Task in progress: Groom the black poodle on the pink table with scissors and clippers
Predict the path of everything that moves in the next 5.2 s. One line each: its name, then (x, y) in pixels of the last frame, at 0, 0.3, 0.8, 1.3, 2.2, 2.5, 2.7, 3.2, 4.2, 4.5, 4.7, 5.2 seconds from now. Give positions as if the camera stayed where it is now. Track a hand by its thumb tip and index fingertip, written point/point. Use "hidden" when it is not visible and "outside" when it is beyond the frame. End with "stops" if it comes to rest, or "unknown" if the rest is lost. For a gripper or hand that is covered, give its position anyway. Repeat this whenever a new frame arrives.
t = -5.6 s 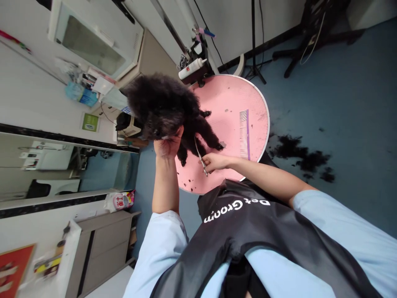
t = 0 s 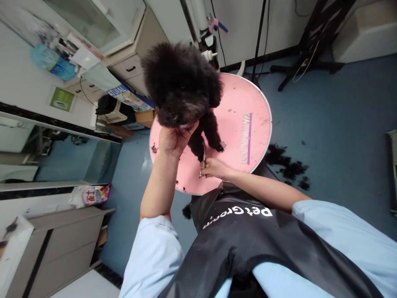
black poodle: (185, 93) (184, 94) (178, 98) (179, 99) (185, 106) (185, 101) (177, 98) (182, 99) (186, 106) (189, 111) (179, 107) (174, 112)
curved steel grooming scissors: (203, 159) (204, 160) (206, 157) (206, 158) (230, 164) (239, 154) (241, 146) (198, 161) (240, 153) (243, 145) (244, 142) (245, 182)
purple metal comb: (247, 138) (247, 138) (247, 138) (247, 138) (247, 138) (247, 138) (247, 138) (247, 138) (247, 138) (247, 138) (250, 128) (238, 117)
left hand: (177, 109)/(180, 109) (176, 109)/(180, 107) (172, 113)/(176, 113) (173, 114)/(179, 114) (194, 126)/(198, 123) (191, 112)/(192, 109) (178, 113)/(178, 115) (177, 113)/(178, 120) (198, 114)/(200, 119) (204, 102)/(203, 105) (197, 107)/(193, 101) (187, 114)/(186, 110)
right hand: (200, 174)/(201, 168) (202, 174)/(201, 167) (205, 173)/(206, 168) (205, 175)/(206, 170) (219, 181)/(221, 180) (246, 152)/(253, 149) (245, 150)/(251, 151) (189, 174)/(191, 167) (243, 155)/(249, 156) (250, 149)/(256, 141) (253, 146)/(254, 141) (236, 154)/(232, 152)

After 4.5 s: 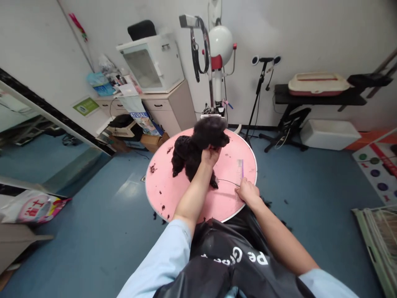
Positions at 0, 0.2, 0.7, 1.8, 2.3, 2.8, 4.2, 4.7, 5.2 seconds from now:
black poodle: (200, 146) (195, 142) (191, 143) (185, 142) (188, 140) (189, 140) (209, 144) (212, 143) (205, 148)
curved steel grooming scissors: (232, 184) (234, 181) (231, 209) hidden (224, 128) (237, 168) hidden hidden (213, 184)
purple metal comb: (241, 172) (238, 170) (222, 158) hidden (202, 147) (209, 176) (239, 186) stops
left hand: (211, 143)/(211, 145) (206, 145)/(206, 141) (200, 147)/(200, 145) (189, 153)/(190, 155) (174, 143)/(173, 153) (179, 144)/(176, 152) (197, 134)/(194, 142) (200, 136)/(196, 144) (201, 158)/(202, 162)
right hand: (238, 188)/(243, 183) (240, 185)/(241, 182) (228, 185)/(225, 182) unknown

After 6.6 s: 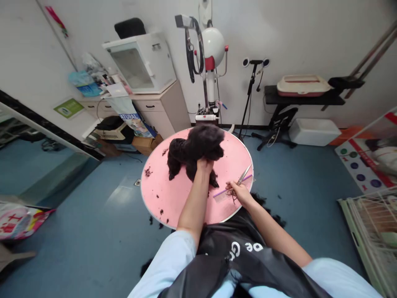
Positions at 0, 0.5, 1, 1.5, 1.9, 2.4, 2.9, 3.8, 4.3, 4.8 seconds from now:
black poodle: (197, 149) (188, 162) (198, 162) (191, 168) (187, 165) (186, 163) (187, 163) (186, 161) (186, 168) (187, 163)
curved steel grooming scissors: (240, 180) (205, 168) (204, 174) (204, 178) (193, 176) (185, 176) (184, 175) (183, 172) (213, 181) (239, 190)
right hand: (228, 180)/(227, 183) (193, 168)/(194, 172) unknown

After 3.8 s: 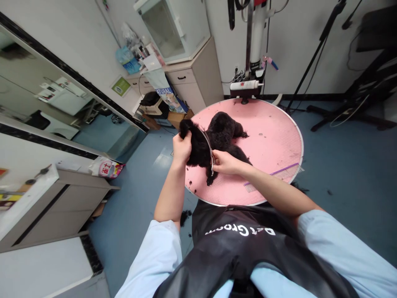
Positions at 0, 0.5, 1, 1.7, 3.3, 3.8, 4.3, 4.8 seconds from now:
black poodle: (214, 141) (214, 148) (216, 143) (219, 133) (204, 139) (210, 138) (216, 138) (223, 152)
curved steel grooming scissors: (210, 151) (243, 166) (276, 180) (274, 155) (210, 159) (223, 126) (237, 57) (274, 121)
purple metal comb: (276, 175) (264, 183) (261, 179) (262, 155) (271, 174) stops
left hand: (193, 129)/(193, 133) (193, 153)/(195, 155) unknown
right hand: (213, 167)/(210, 161) (282, 174)/(277, 170) (287, 179)/(288, 179) (256, 165)/(256, 158) (218, 137)/(221, 141) (221, 117)/(224, 119) (222, 89)/(233, 89) (247, 137)/(253, 137)

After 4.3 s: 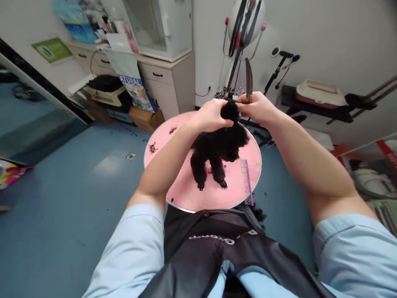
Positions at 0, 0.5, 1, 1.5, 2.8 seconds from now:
black poodle: (217, 145) (215, 158) (204, 152) stops
curved steel grooming scissors: (249, 83) (265, 138) (236, 174) (228, 181) (217, 173)
left hand: (229, 117)/(228, 110) (234, 134)/(234, 128) (202, 171)/(207, 176) (204, 170)/(205, 169) (210, 178)/(213, 179)
right hand: (230, 103)/(237, 105) (244, 147)/(245, 148) (217, 176)/(223, 182) (225, 195)/(224, 188) (232, 186)/(230, 184)

